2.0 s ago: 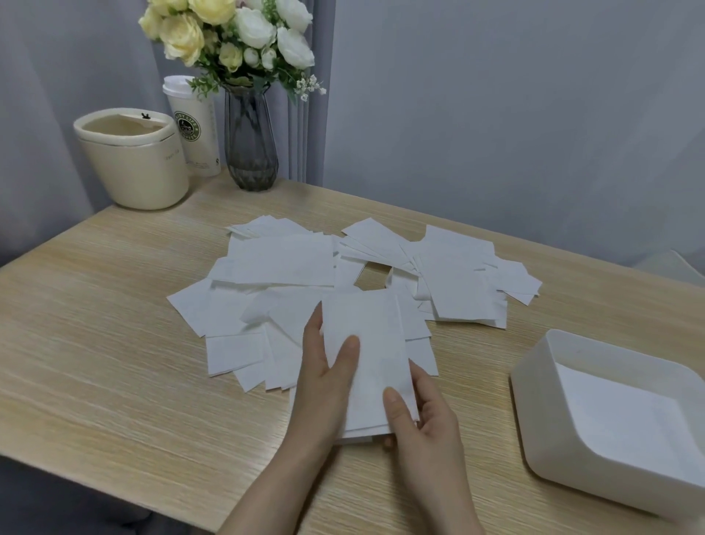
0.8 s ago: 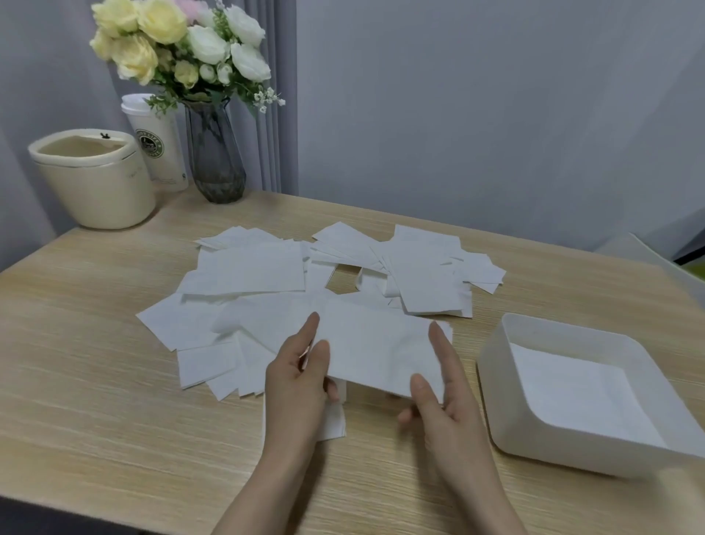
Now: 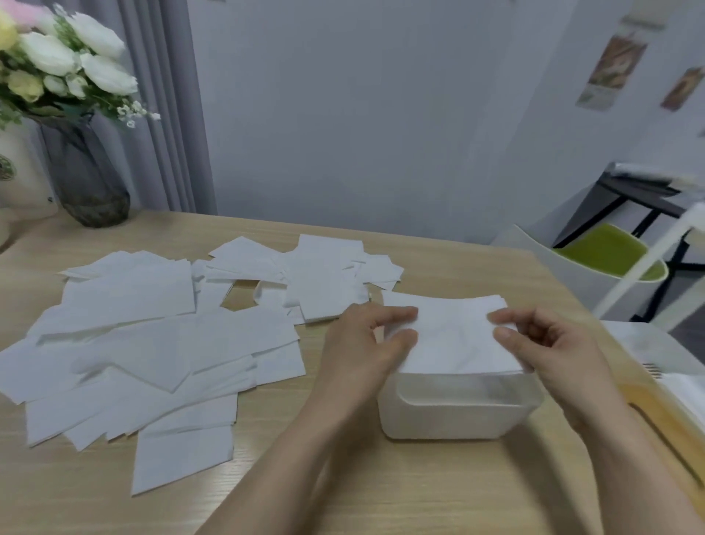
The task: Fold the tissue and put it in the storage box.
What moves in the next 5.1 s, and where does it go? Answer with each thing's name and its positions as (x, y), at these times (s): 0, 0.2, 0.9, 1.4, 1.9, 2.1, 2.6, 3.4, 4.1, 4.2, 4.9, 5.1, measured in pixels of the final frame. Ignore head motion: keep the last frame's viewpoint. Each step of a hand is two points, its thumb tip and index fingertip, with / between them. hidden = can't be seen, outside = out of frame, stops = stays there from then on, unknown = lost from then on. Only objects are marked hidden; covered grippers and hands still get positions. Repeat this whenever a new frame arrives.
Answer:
white tissue stack: (452, 334) (459, 353) (454, 369) (444, 371) stops
white tissue: (245, 334) (245, 334) (245, 334) (245, 334) (245, 334) (245, 334) (245, 334) (230, 355) (247, 386) (254, 391) (244, 377) (241, 376)
left hand: (413, 331)/(420, 308) (431, 346)/(432, 324) (423, 352)/(418, 357) (429, 362)/(413, 388) (423, 364)/(424, 374) (349, 358)/(360, 341) (200, 377)/(210, 359) (230, 365)/(233, 386) (202, 354)/(226, 362) (205, 358)/(229, 365) (200, 369)/(206, 353) (188, 366)/(205, 349)
right hand: (494, 330)/(491, 319) (502, 350)/(492, 345) (496, 355)/(479, 354) (492, 360)/(478, 387) (490, 352)/(468, 379) (441, 360)/(419, 360) (254, 375)/(249, 357) (242, 406)/(242, 384) (246, 375)/(258, 342) (259, 378)/(272, 347) (277, 357)/(270, 345) (285, 338)/(296, 319)

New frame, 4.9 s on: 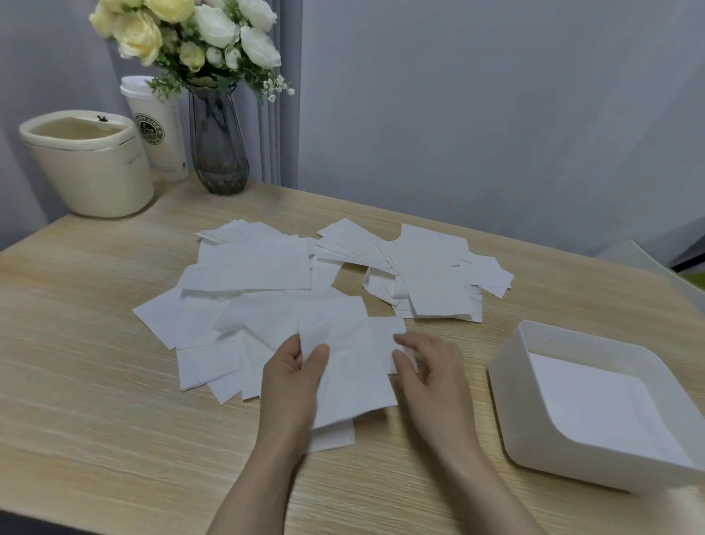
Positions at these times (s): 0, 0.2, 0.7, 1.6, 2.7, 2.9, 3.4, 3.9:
white tissue: (346, 361) (343, 359) (341, 359) (337, 367) (337, 367) (336, 367) (337, 366) (330, 363)
white tissue: (434, 281) (433, 280) (420, 323) (412, 367) (416, 403) (414, 405) (414, 419) (415, 423)
left hand: (323, 348)/(331, 334) (313, 343)/(329, 329) (310, 344)/(329, 329) (310, 349)/(330, 339) (313, 347)/(332, 347) (310, 349)/(331, 350) (309, 349)/(330, 340) (305, 349)/(324, 334)
right hand: (398, 351)/(391, 337) (400, 331)/(407, 312) (401, 395)/(402, 381) (438, 365)/(442, 363) (441, 394)/(442, 393) (417, 365)/(418, 338) (390, 382)/(398, 364) (426, 391)/(418, 371)

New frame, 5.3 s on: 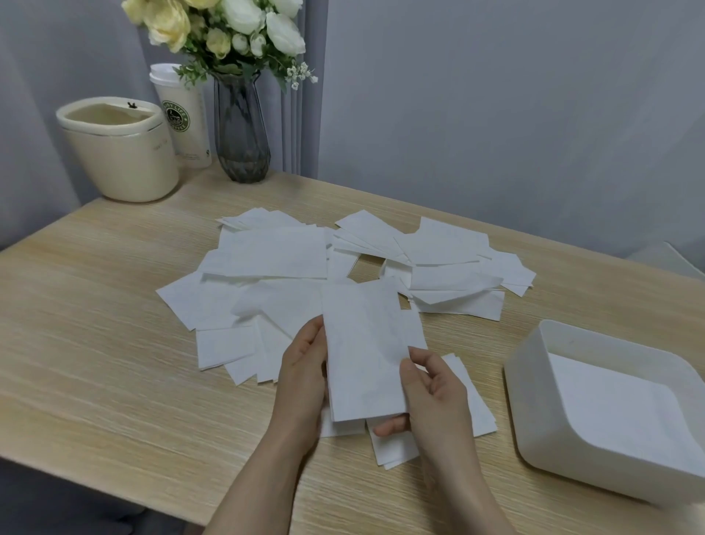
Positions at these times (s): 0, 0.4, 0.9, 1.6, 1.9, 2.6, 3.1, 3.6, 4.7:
white tissue: (365, 351) (353, 347) (345, 346) (348, 346) (348, 347) (361, 350) hidden hidden hidden
white tissue: (432, 410) (432, 410) (425, 417) (445, 408) (446, 402) (488, 325) (373, 359) (371, 356) (368, 361)
left hand: (335, 322)/(355, 320) (327, 332)/(338, 316) (315, 331)/(326, 316) (319, 331)/(331, 318) (320, 331)/(331, 319) (329, 336)/(345, 322) (341, 325)/(357, 329) (335, 323)/(356, 325) (336, 328)/(354, 321)
right hand: (404, 357)/(391, 354) (422, 358)/(413, 349) (420, 384)/(432, 380) (438, 373)/(440, 374) (456, 365)/(447, 366) (492, 339)/(497, 321) (399, 345)/(395, 341) (403, 341)/(398, 334) (405, 345)/(403, 328)

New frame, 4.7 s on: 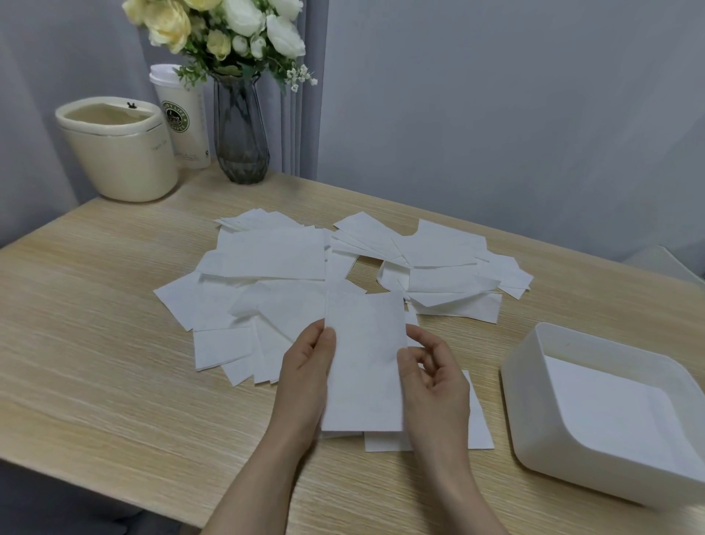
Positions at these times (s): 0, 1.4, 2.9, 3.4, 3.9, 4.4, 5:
white tissue: (365, 362) (368, 372) (565, 364) (634, 411) (622, 414) stops
left hand: (333, 329)/(352, 323) (360, 345)/(360, 317) (509, 342)/(522, 324) (595, 379)/(599, 372) (600, 378)/(579, 389) (586, 390)/(550, 414) (585, 393)/(579, 398)
right hand: (403, 347)/(400, 330) (388, 366)/(395, 320) (637, 372)/(634, 361) (703, 420)/(688, 416) (682, 423)/(667, 421) (697, 443)/(619, 443) (685, 433)/(626, 440)

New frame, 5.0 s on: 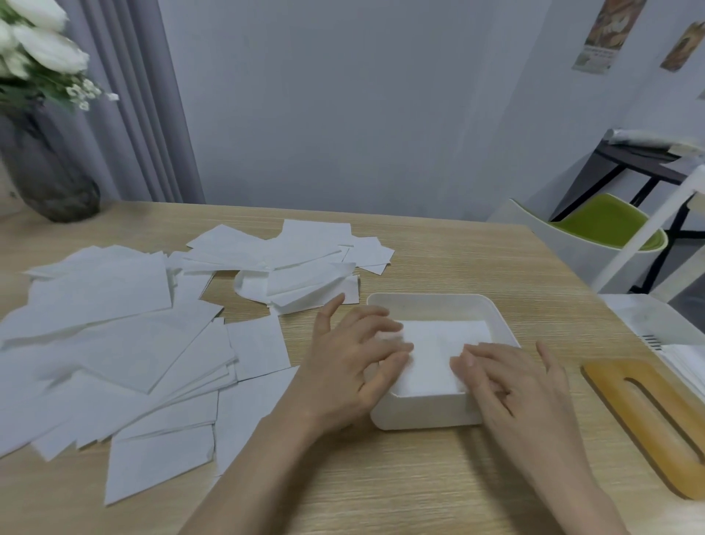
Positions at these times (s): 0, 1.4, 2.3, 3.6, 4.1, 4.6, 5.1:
white tissue: (249, 410) (264, 450) (247, 384) (198, 370) (199, 370) (175, 368) (180, 369)
white tissue: (257, 347) (257, 347) (257, 347) (257, 347) (261, 347) (266, 395) (268, 401)
left hand: (398, 349)/(407, 353) (188, 384)/(210, 356) (225, 374)/(239, 349) (190, 369)/(204, 349) (187, 368)/(202, 351) (165, 370)/(177, 352) (169, 372)/(183, 352)
right hand: (467, 358)/(447, 376) (284, 405)/(305, 408) (292, 394)/(283, 378) (279, 355)/(294, 330) (268, 357)/(277, 356) (296, 412)/(312, 417) (272, 377)/(291, 350)

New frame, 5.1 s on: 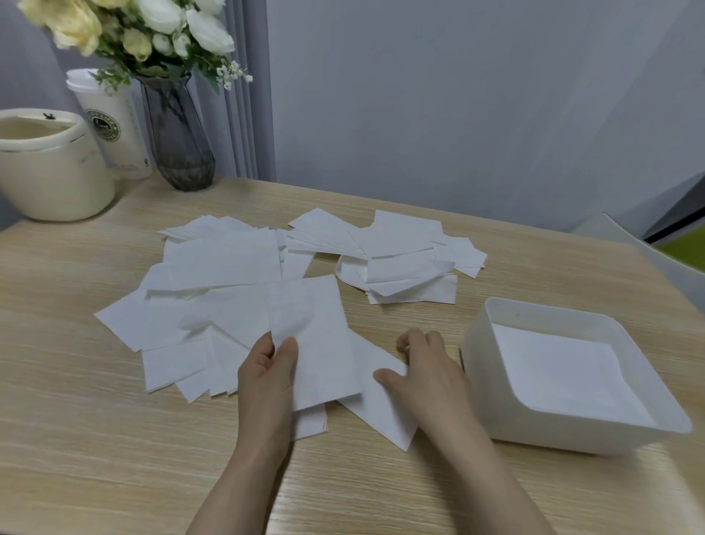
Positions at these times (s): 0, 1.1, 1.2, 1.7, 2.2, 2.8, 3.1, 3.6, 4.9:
white tissue: (378, 386) (407, 326) (397, 327) (337, 343) (337, 350) (336, 351) (335, 352) (330, 351) (308, 342)
left hand: (292, 342)/(306, 326) (292, 341)/(308, 324) (294, 341)/(310, 324) (298, 334)/(313, 359) (305, 336)/(323, 327) (302, 332)/(318, 312) (291, 330)/(308, 308) (292, 333)/(310, 319) (297, 340)/(286, 303)
right hand: (379, 363)/(396, 340) (428, 345)/(409, 338) (418, 342)/(401, 338) (364, 349)/(344, 349) (361, 356)/(345, 359) (359, 357)/(346, 365) (360, 357)/(345, 364) (358, 362)/(356, 360) (378, 283)/(373, 296)

